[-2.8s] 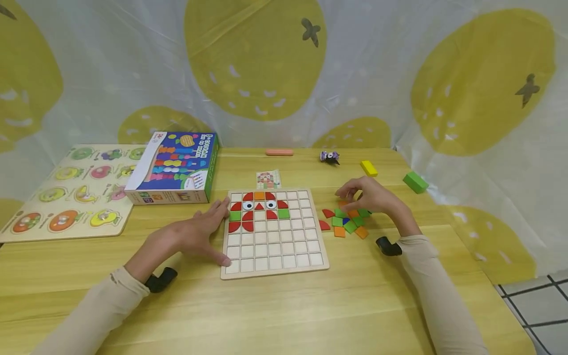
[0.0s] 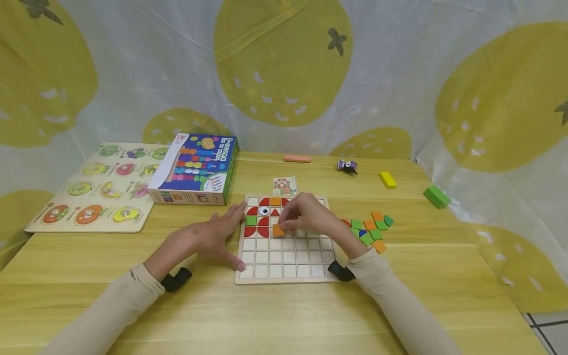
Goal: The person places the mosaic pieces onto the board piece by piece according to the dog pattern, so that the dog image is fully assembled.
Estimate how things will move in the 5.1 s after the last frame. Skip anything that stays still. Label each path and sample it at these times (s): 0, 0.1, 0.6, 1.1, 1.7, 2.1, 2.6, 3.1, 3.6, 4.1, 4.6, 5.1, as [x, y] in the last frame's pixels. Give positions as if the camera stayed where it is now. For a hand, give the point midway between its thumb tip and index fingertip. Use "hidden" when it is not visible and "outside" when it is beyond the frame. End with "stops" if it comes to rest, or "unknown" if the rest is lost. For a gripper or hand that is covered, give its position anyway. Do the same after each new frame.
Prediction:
red quarter-circle tile: [346, 223] [346, 223] [346, 223] [346, 223] [344, 223] [343, 223] [343, 223] [342, 221] [335, 219] [296, 229] [289, 232] [288, 232]
right hand: [274, 228] [274, 229] [272, 230] [272, 230] [326, 220] [338, 226] [338, 228] [337, 220] [329, 219] [293, 227] [284, 230] [285, 231]

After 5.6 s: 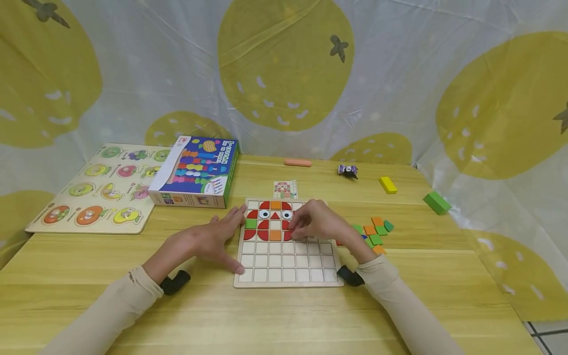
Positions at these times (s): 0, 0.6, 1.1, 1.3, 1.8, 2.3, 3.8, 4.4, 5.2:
red quarter-circle tile: [339, 243] [339, 243] [339, 243] [339, 243] [338, 239] [330, 236] [297, 235] stops
right hand: [286, 236] [285, 236] [322, 229] [331, 238] [332, 241] [322, 233] [292, 236] stops

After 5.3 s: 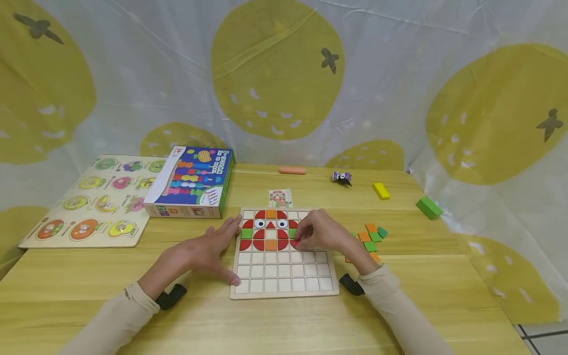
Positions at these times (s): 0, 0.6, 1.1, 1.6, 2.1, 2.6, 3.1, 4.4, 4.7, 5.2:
green square tile: hidden [349, 236] [349, 237] [349, 237] [295, 243] [272, 254] stops
right hand: [291, 246] [343, 234] [346, 240] [344, 238] [292, 241] [267, 251] [266, 253] [348, 220] [368, 226] [369, 229]

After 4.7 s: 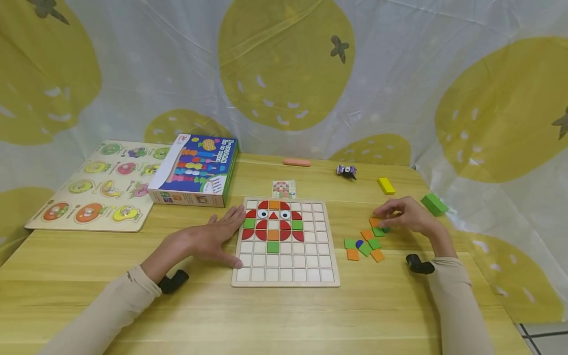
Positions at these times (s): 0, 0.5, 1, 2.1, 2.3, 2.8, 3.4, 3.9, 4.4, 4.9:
orange square tile: [375, 222] [375, 222] [377, 223] [287, 244] stops
right hand: [371, 221] [372, 224] [374, 224] [286, 239] [282, 242] [281, 247] [281, 250] [301, 237] [360, 235] [364, 236]

